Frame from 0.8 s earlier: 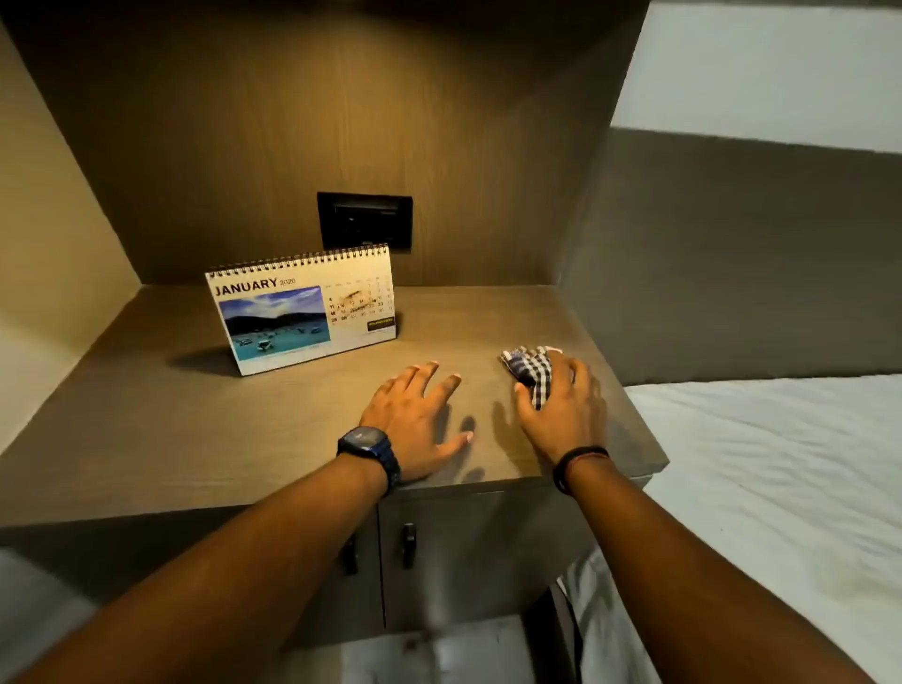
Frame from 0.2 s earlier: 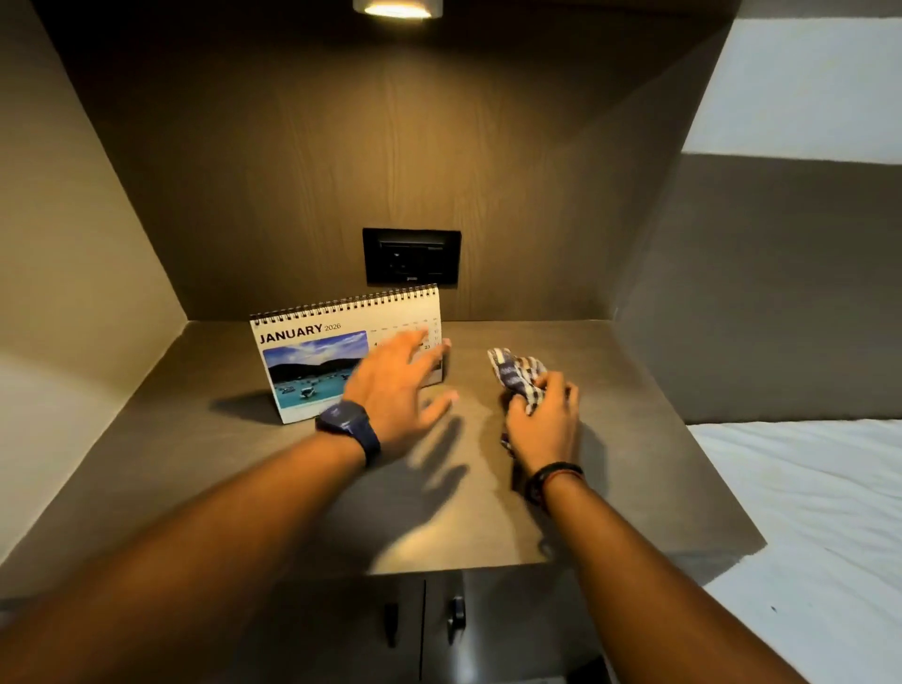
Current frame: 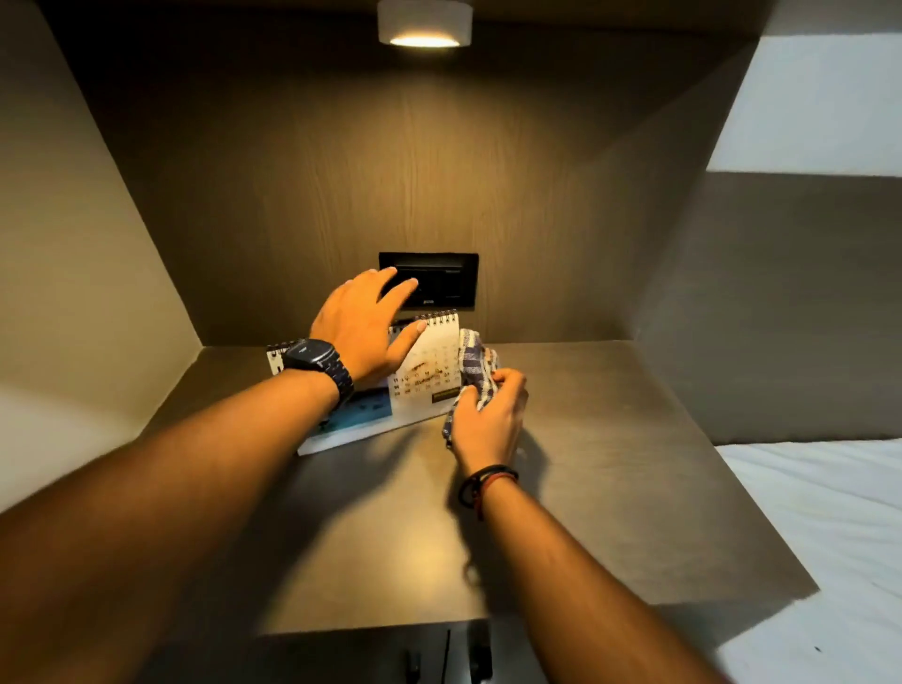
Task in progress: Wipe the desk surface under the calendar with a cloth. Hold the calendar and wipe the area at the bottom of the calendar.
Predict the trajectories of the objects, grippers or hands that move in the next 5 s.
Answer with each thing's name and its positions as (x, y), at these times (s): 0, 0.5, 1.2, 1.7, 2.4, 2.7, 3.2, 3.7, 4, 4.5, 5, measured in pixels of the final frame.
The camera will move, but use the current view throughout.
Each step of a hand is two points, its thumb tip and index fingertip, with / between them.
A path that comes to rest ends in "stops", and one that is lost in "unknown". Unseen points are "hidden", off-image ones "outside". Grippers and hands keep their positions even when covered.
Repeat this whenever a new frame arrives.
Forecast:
checkered cloth: (475, 374) (404, 366) (415, 372) (391, 388) (412, 380) (383, 388) (392, 383) (387, 388) (386, 387) (500, 394) (630, 460)
left hand: (419, 322)/(408, 279) (405, 318)/(411, 309) (407, 320)/(412, 309) (409, 322)/(414, 290) (409, 321)/(414, 296) (409, 321)/(414, 293) (409, 321)/(416, 290) (413, 324)/(418, 289) (412, 325)/(417, 291) (439, 337)/(426, 270) (583, 529)/(569, 456)
right hand: (477, 390)/(491, 377) (397, 393)/(418, 354) (412, 397)/(436, 364) (387, 410)/(402, 370) (410, 404)/(434, 374) (386, 417)/(403, 378) (395, 412)/(417, 379) (381, 412)/(403, 379) (383, 412)/(406, 381) (509, 419)/(507, 381) (615, 487)/(627, 444)

